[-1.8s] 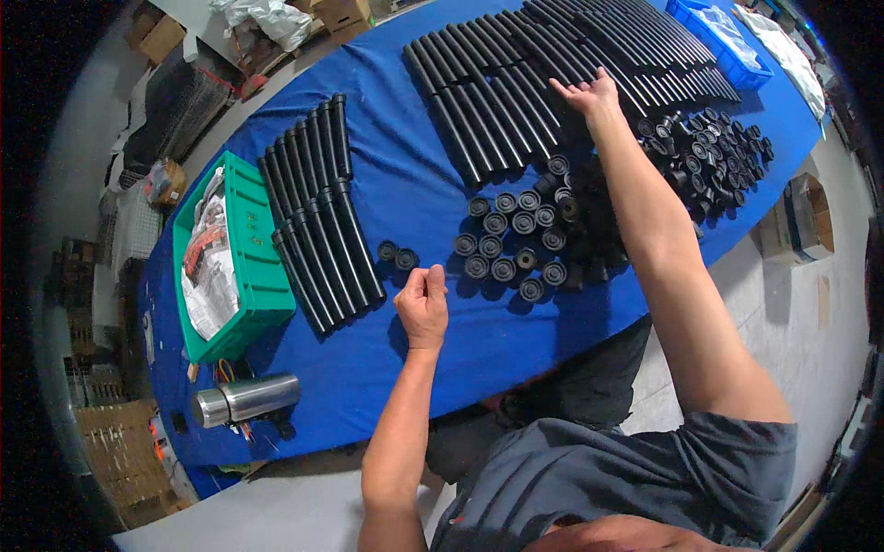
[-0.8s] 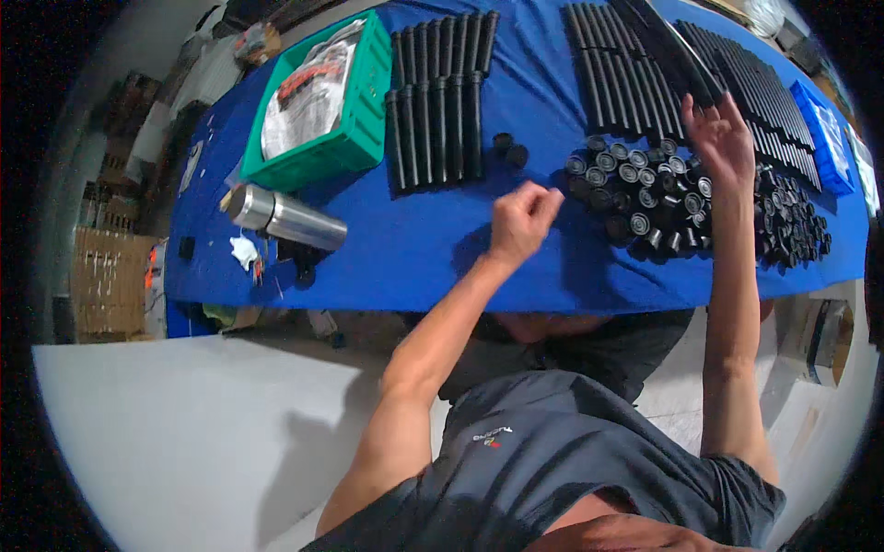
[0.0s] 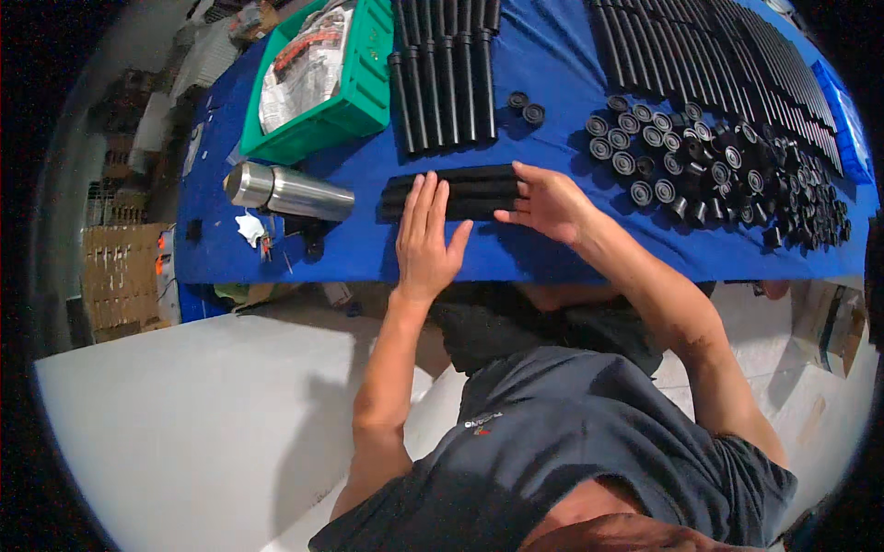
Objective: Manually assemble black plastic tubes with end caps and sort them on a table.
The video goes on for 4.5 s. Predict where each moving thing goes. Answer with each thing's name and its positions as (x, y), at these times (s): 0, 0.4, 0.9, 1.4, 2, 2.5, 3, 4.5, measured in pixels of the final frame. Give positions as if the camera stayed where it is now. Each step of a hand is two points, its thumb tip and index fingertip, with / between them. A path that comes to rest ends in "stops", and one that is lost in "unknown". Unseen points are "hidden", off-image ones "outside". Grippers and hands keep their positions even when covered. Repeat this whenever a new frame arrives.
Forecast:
bunch of three black plastic tubes: (450, 192) (455, 193) (456, 189) (456, 189) (456, 189) (456, 189) (453, 187) (457, 174)
black plastic tube: hidden hidden hidden (730, 46) (684, 41) (469, 236) (455, 219) (458, 206)
left hand: (468, 220)/(449, 182) (474, 213)/(461, 177) (472, 210)/(457, 175) (472, 215)/(458, 178) (462, 200)/(441, 168) (438, 230)/(398, 186) (486, 228)/(472, 173) (475, 220)/(452, 170)
right hand: (517, 164)/(502, 173) (544, 183)/(535, 175) (754, 69)/(751, 67) (744, 69)/(742, 67) (760, 104)/(739, 84) (539, 228)/(525, 225) (551, 240)/(545, 234) (806, 103)/(788, 111)

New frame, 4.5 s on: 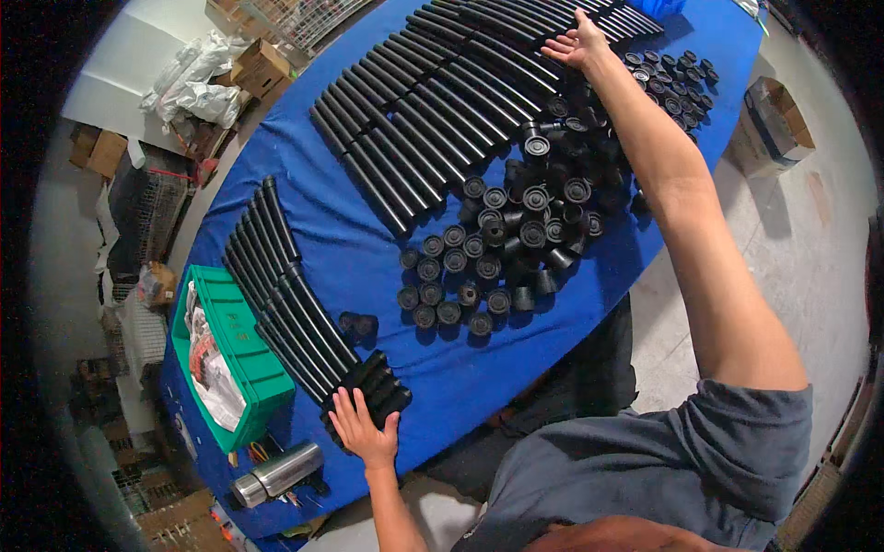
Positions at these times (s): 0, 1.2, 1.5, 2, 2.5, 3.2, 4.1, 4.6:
bunch of four black plastic tubes: (518, 30) (514, 21) (517, 4) (437, 116) (397, 453) (405, 424) (396, 424) (396, 424)
round black end cap: (366, 326) (366, 326) (366, 326) (366, 326) (366, 326) (366, 326) (366, 326) (368, 295)
left hand: (397, 410)/(355, 387) (398, 409)/(356, 387) (403, 404)/(359, 383) (388, 404)/(336, 398) (355, 530)/(323, 522) (425, 441)/(385, 428) (424, 453)/(409, 447) (425, 450)/(410, 443)
right hand: (575, 10)/(570, 34) (548, 11)/(549, 22) (560, 4)/(555, 5) (535, 110)/(515, 96) (430, 403)/(433, 403) (429, 390)/(426, 372) (426, 373)/(417, 351) (366, 298)/(337, 290)

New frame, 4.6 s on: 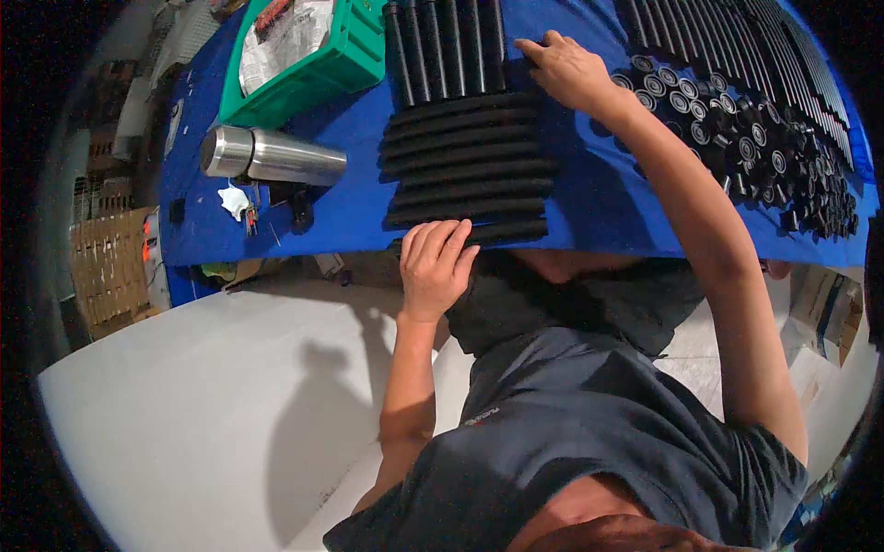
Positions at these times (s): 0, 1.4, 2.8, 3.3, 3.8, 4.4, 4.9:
black plastic tube: (472, 233) (541, 293) (511, 283) (509, 287) (491, 296) (490, 275) (503, 276)
round black end cap: (541, 63) (618, 183) (618, 183) (618, 183) (618, 183) (612, 218) (592, 265)
left hand: (471, 246)/(468, 225) (520, 314)/(522, 289) (457, 290)/(467, 258) (449, 299)/(480, 287) (475, 287)/(484, 264) (470, 285)/(498, 251) (525, 283)/(521, 257)
right hand: (540, 64)/(518, 35) (582, 313)/(565, 249) (564, 302)/(556, 263) (550, 296)/(541, 262) (557, 288)/(547, 273) (601, 238)/(602, 199) (584, 288)/(583, 252)

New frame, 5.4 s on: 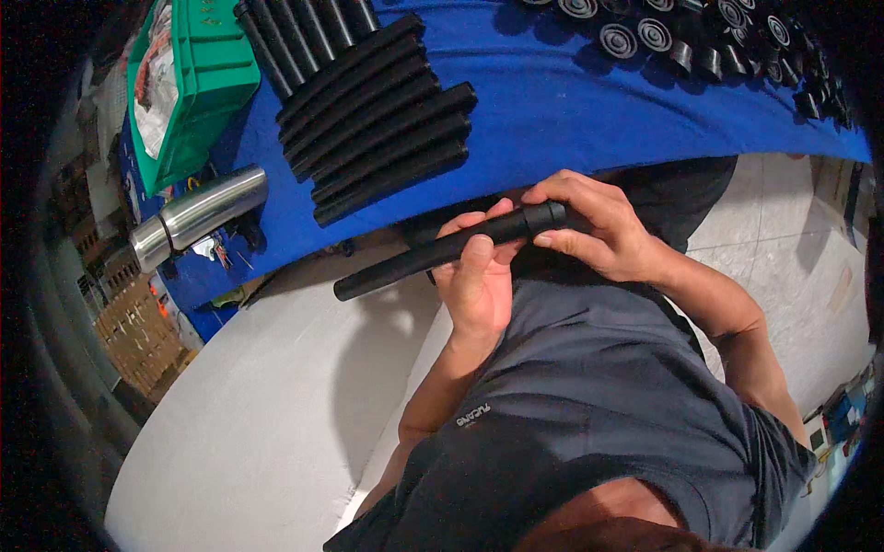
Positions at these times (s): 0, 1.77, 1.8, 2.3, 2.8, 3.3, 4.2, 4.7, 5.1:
black plastic tube: (445, 250) (459, 224) (457, 222) (379, 191) (374, 191) (378, 189) (381, 176) (381, 183) (382, 184)
round black end cap: (547, 217) (588, 189) (586, 186) (477, 120) (482, 112) (485, 102) (488, 98) (488, 104) (488, 96)
left hand: (480, 242)/(475, 215) (433, 237)/(427, 207) (431, 238)/(422, 208) (337, 223)/(336, 196) (347, 213)/(342, 189) (359, 213)/(344, 182) (355, 203)/(350, 176) (358, 205)/(350, 177) (371, 206)/(349, 181)
right hand: (544, 244)/(533, 200) (560, 215)/(556, 185) (557, 211)/(551, 180) (458, 159)/(442, 133) (462, 153)/(444, 120) (464, 149)/(447, 130) (463, 142)/(441, 119) (468, 150)/(445, 124) (463, 139)/(448, 122)

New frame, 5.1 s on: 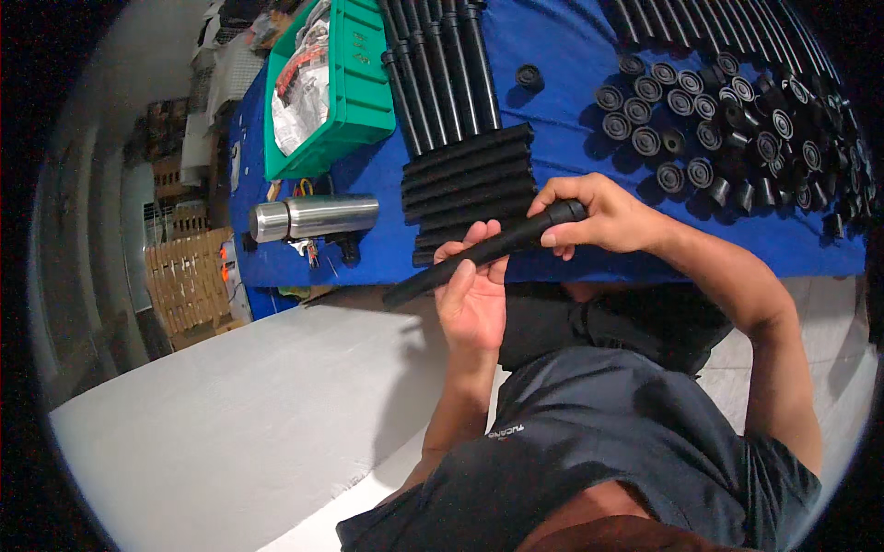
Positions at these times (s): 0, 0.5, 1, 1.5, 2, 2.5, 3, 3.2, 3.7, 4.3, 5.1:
black plastic tube: (479, 254) (478, 256) (482, 249) (482, 245) (482, 244) (487, 239) (492, 280) (500, 291) (510, 294) (512, 296) (517, 236)
round black end cap: (568, 211) (567, 213) (567, 213) (568, 211) (565, 214) (569, 206) (570, 218) (570, 225) (570, 231) (570, 234) (573, 218)
round black end cap: (529, 77) (529, 77) (529, 77) (529, 77) (529, 77) (529, 77) (529, 77) (529, 77) (586, 58) (675, 91) (632, 67)
left hand: (467, 266)/(456, 243) (465, 262)/(463, 242) (462, 257)/(462, 236) (460, 255)/(460, 236) (442, 259)/(451, 241) (441, 254)/(451, 233) (407, 165)/(397, 135) (536, 97)/(527, 51) (600, 69)/(590, 36) (689, 111)/(691, 75) (569, 212)/(569, 166)
right hand: (544, 238)/(536, 222) (543, 236)/(535, 215) (541, 233)/(537, 209) (538, 232)/(533, 204) (533, 239)/(525, 218) (539, 227)/(532, 214) (545, 243)/(536, 238) (547, 252)/(536, 246) (543, 259)/(538, 256) (541, 265)/(537, 257) (545, 242)/(538, 236)

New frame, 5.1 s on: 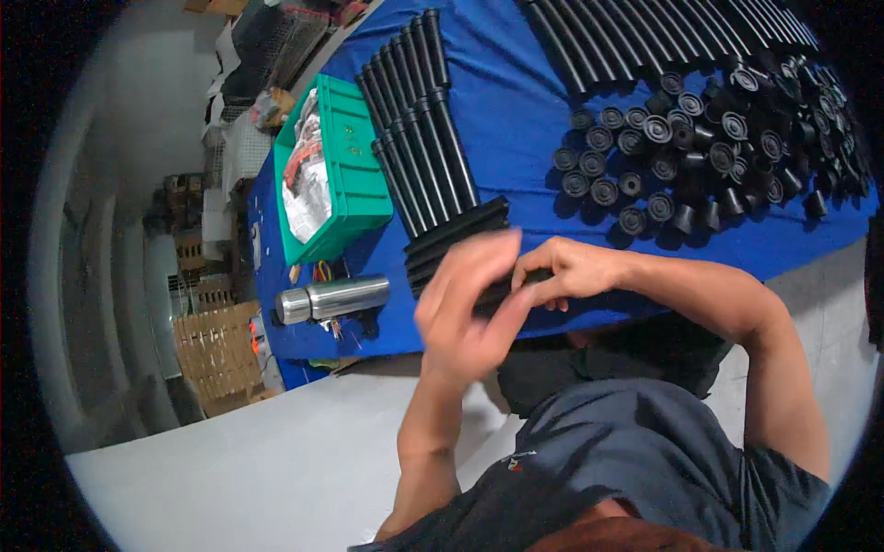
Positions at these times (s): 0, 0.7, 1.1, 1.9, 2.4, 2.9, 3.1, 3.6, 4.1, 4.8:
black plastic tube: (500, 299) (495, 316) (427, 136) (467, 141) stops
round black end cap: (539, 279) (531, 263) (423, 79) (450, 80) (448, 88) (444, 90) (444, 90) hidden hidden hidden
left hand: (526, 278)/(514, 242) (503, 329)/(488, 300) (441, 156)/(415, 131) (474, 119)/(469, 97) (472, 124)/(469, 104) (410, 158)/(397, 147) (381, 208)/(373, 200) (486, 326)/(478, 318) (498, 330)/(482, 314) (503, 329)/(492, 314)
right hand: (524, 301)/(521, 296) (526, 283)/(519, 264) (528, 306)/(522, 294) (527, 304)/(517, 296) (528, 305)/(518, 295) (526, 312)/(522, 305) (535, 314)/(544, 313) (548, 322)/(562, 322) (626, 144)/(616, 102) (577, 253)/(560, 221)

